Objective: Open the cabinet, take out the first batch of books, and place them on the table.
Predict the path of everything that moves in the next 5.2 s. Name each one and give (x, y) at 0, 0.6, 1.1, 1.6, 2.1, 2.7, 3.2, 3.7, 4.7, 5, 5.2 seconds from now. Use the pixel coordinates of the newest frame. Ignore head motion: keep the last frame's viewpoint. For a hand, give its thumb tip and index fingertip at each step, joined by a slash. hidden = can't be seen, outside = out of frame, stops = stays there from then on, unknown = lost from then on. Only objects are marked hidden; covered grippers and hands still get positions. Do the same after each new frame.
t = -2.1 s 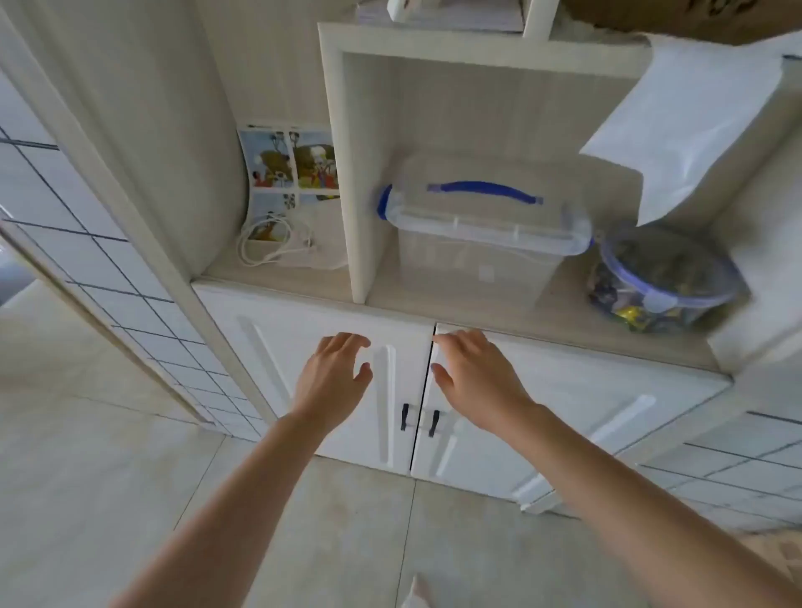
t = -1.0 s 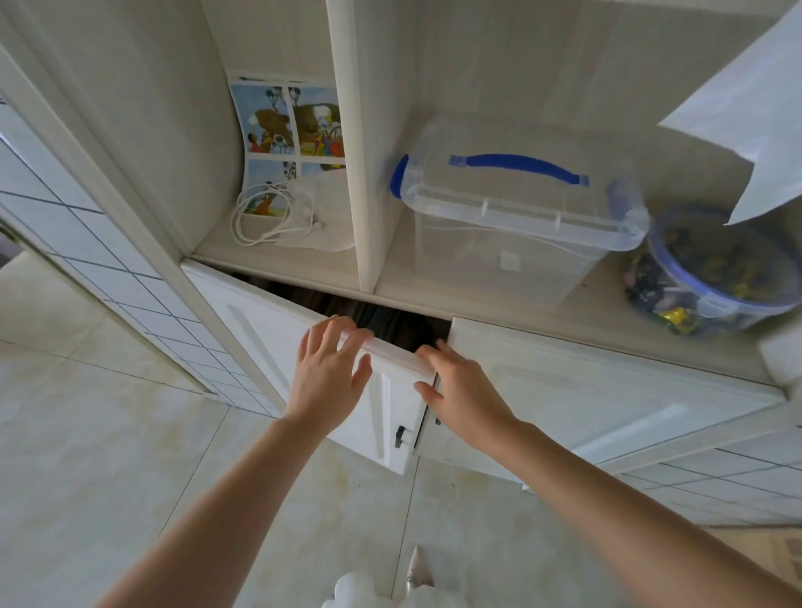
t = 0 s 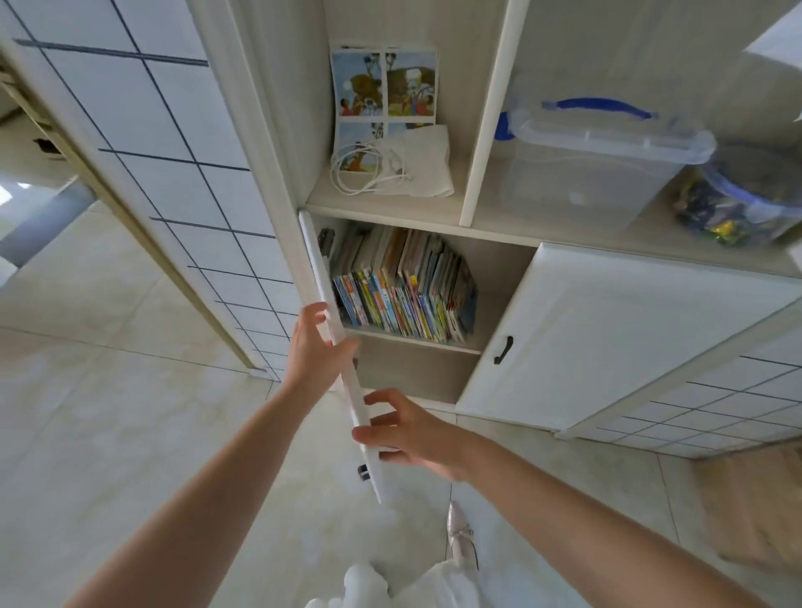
white cabinet door: (345, 364) (285, 368) (283, 378) (239, 373) stops
bundle of books with green and blue covers: (435, 288) (435, 288) (435, 288) (435, 288) (435, 288) (430, 288) (444, 288) (441, 289) (441, 287) (435, 303) (423, 319)
bundle of books with yellow-green and light blue covers: (460, 301) (460, 301) (460, 301) (460, 301) (460, 301) (456, 292) (467, 289) (475, 296) (468, 296) (465, 317) (461, 326)
left hand: (352, 340)/(328, 306) (235, 351)/(244, 313) (245, 330)/(253, 307) (380, 328)/(382, 316) (432, 320)/(417, 303) (433, 313)/(422, 300) (452, 311)/(435, 296) (448, 312)/(425, 291) (444, 302)/(430, 297) (437, 315)/(425, 310) (428, 329)/(417, 328)
right hand: (350, 434)/(360, 405) (195, 425)/(221, 406) (301, 389)/(303, 383) (467, 319)/(465, 321) (451, 295)/(460, 305) (440, 293)/(444, 301) (451, 302)/(452, 300) (460, 307)/(475, 294) (455, 307)/(464, 291) (454, 316)/(459, 313) (455, 325)/(461, 321)

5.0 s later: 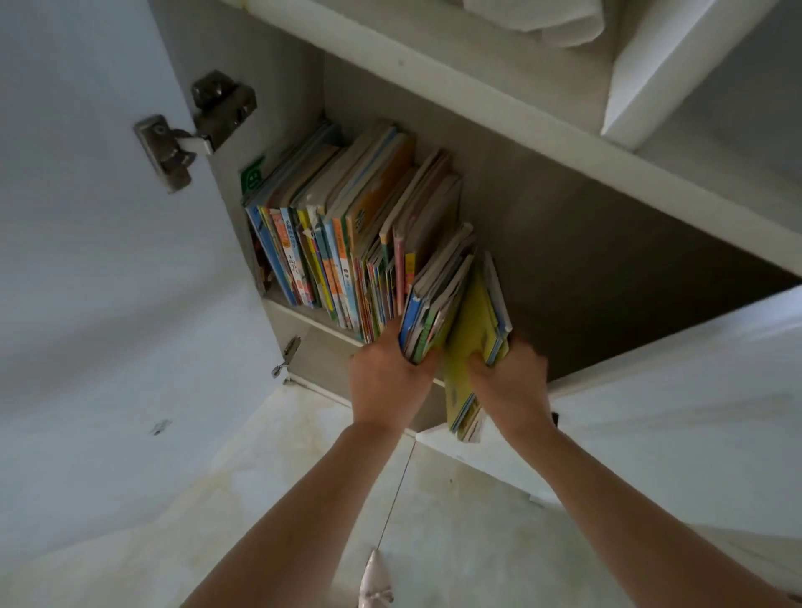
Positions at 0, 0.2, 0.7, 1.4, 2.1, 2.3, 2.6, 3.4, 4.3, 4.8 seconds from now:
bundle of books with green and blue covers: (435, 307) (405, 342) outside hidden hidden hidden hidden hidden hidden hidden
bundle of books with yellow-green and light blue covers: (479, 345) (477, 378) outside hidden hidden hidden hidden hidden hidden hidden
left hand: (435, 341)/(414, 321) (408, 383)/(385, 371) outside unknown
right hand: (466, 351)/(478, 348) (472, 389)/(487, 384) outside unknown

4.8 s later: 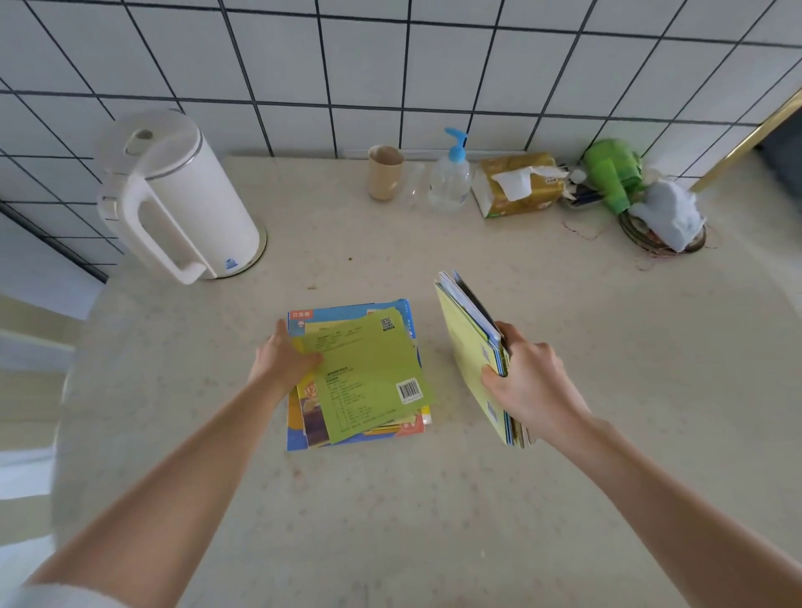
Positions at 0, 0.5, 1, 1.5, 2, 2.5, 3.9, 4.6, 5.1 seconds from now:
bundle of books with yellow-green and light blue covers: (481, 357) (524, 402) (548, 453) (525, 445) (511, 449) (489, 464) (350, 372) (351, 371) (353, 378)
left hand: (318, 355)/(297, 329) (474, 431)/(485, 373) (561, 545)/(527, 452) (545, 513)/(508, 452) (515, 510)/(501, 461) (448, 498)/(424, 462) (321, 380)/(294, 351) (325, 387)/(289, 342) (332, 375)/(339, 350)
right hand: (493, 363)/(487, 331) (530, 423)/(529, 374) (564, 545)/(539, 438) (543, 432)/(534, 425) (514, 403)/(501, 377) (531, 454)/(526, 422) (379, 355)/(394, 342) (398, 350)/(401, 339) (473, 424)/(479, 388)

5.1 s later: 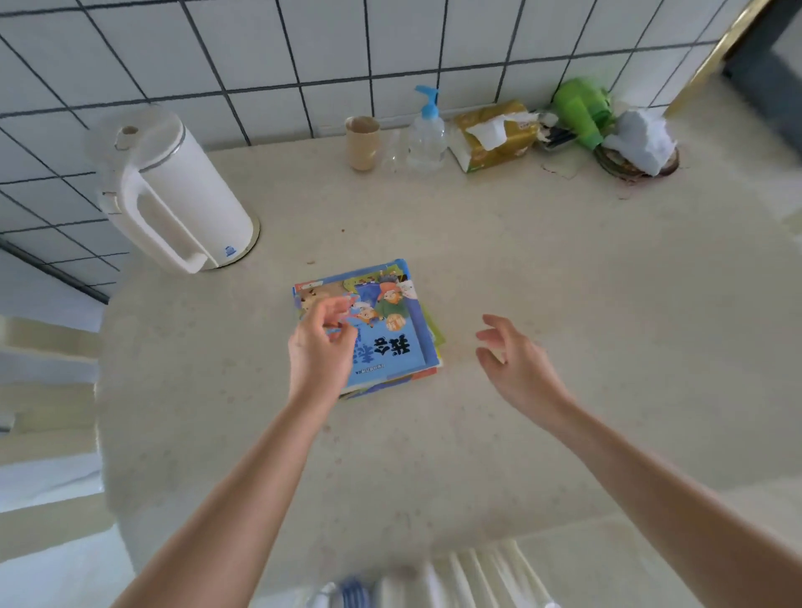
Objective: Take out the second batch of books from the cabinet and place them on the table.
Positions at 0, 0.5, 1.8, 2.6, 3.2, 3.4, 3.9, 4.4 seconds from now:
left hand: (346, 324)/(349, 302) (599, 517)/(624, 501) unknown
right hand: (482, 350)/(483, 319) outside/(728, 589) unknown

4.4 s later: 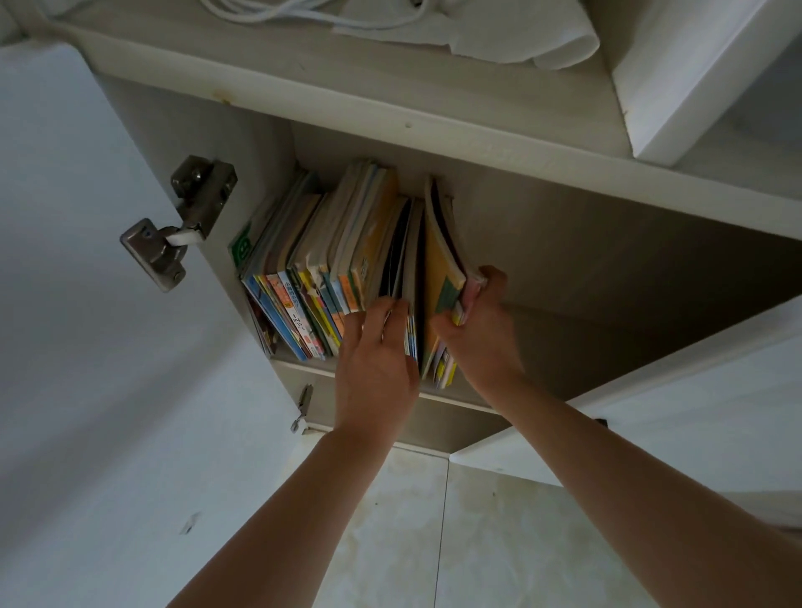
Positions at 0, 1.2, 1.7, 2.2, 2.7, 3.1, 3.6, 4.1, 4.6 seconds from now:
bundle of thin books with A Seaside Shock cover: (399, 278) (411, 280) (413, 283) (406, 294) (395, 310) (395, 320) (396, 412) (383, 521) outside
bundle of books with orange and pink covers: (449, 286) (479, 284) (467, 277) (463, 300) (450, 315) (451, 318) (476, 386) (520, 492) outside
left hand: (390, 353)/(401, 304) (444, 329)/(409, 302) (439, 332)/(416, 316) (423, 346)/(397, 334) (411, 382)/(361, 368) (402, 382)/(374, 374) (404, 418)/(343, 412) (338, 573)/(319, 514) outside
right hand: (441, 310)/(472, 273) (450, 326)/(479, 320) (435, 325)/(464, 308) (457, 337)/(469, 334) (453, 356)/(469, 342) (453, 360)/(469, 345) (493, 412)/(510, 389) (572, 590)/(592, 538) unknown

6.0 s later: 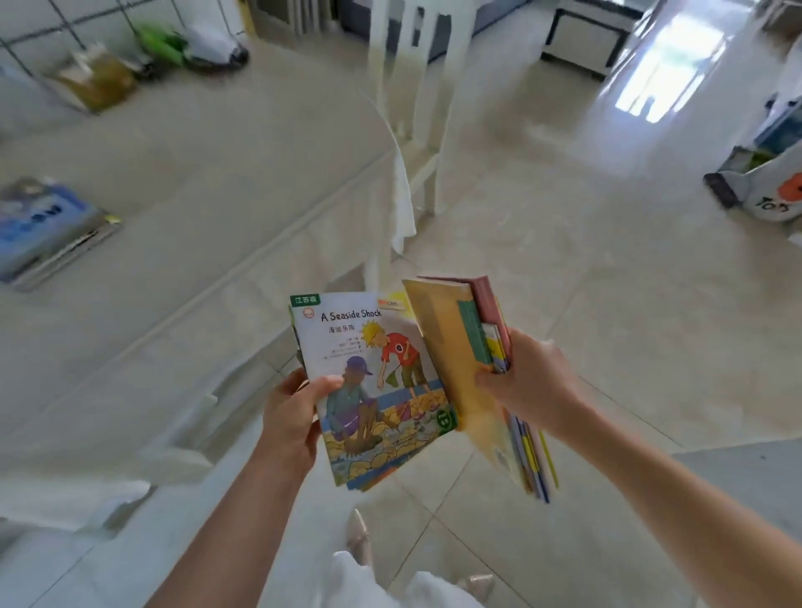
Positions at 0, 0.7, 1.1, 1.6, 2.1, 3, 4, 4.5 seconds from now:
bundle of thin books with A Seaside Shock cover: (372, 386) (158, 314) (102, 224) (60, 207) (27, 196) (14, 228) (0, 209) (0, 209)
bundle of books with orange and pink covers: (479, 376) (209, 237) (137, 136) (82, 117) (54, 87) (52, 89) (76, 99) (90, 113)
left hand: (343, 388)/(339, 367) (103, 315)/(95, 301) (54, 211)/(45, 206) outside outside outside (24, 184)/outside (150, 155)/(105, 143)
right hand: (483, 372)/(485, 360) (201, 229)/(211, 221) (131, 127)/(142, 121) (78, 109)/(87, 101) (60, 87)/(68, 85) (60, 91)/(66, 87) (91, 117)/(99, 111) (102, 148)/(103, 122)

